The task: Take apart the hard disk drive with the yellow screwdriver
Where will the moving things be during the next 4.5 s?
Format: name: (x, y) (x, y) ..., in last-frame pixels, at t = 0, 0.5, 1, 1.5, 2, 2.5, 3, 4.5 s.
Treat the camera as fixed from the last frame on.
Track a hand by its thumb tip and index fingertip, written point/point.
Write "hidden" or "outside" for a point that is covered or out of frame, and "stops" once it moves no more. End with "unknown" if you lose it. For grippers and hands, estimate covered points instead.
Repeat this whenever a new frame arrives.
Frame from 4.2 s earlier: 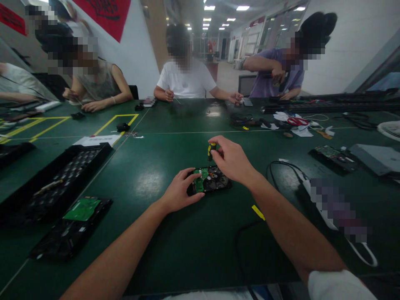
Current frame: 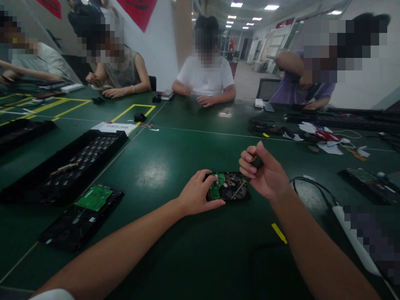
yellow and black screwdriver: (251, 172) (246, 168) (245, 168) (245, 167) (245, 168) (241, 169) (240, 169) (236, 162)
right hand: (254, 143)/(253, 156) (254, 143)/(252, 162) (247, 145)/(247, 162) (248, 145)/(247, 161) (248, 145)/(247, 162) (242, 149)/(242, 166) (243, 149)/(241, 165) (236, 150)/(232, 154)

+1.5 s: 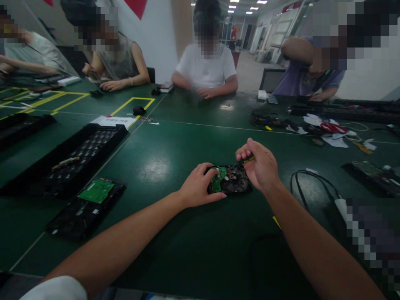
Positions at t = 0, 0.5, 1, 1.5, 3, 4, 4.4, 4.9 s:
yellow and black screwdriver: (247, 160) (247, 161) (243, 162) (242, 162) (238, 155) stops
left hand: (225, 198)/(220, 173) (225, 197)/(221, 173) (225, 198)/(221, 173) (225, 198)/(221, 173) (221, 196)/(222, 172) (220, 187)/(221, 169) (210, 170)/(209, 172) (213, 174)/(210, 178)
right hand: (251, 137)/(249, 154) (251, 137)/(249, 155) (245, 141)/(244, 159) (246, 140)/(244, 158) (238, 142)/(233, 147) (242, 141)/(234, 148) (236, 144)/(234, 149) (239, 141)/(234, 147)

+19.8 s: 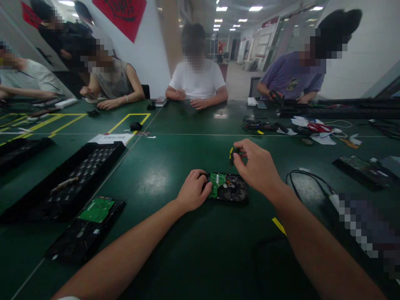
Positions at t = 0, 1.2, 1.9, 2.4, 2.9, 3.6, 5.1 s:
yellow and black screwdriver: (233, 156) (231, 157) (230, 158) (233, 164) (239, 165) (237, 168) (236, 164)
right hand: (236, 154)/(234, 148) (232, 153)/(231, 149) (232, 154)/(231, 148) (235, 163)/(232, 149) (237, 169)/(244, 154) (233, 172)/(242, 156) (232, 172)/(242, 155)

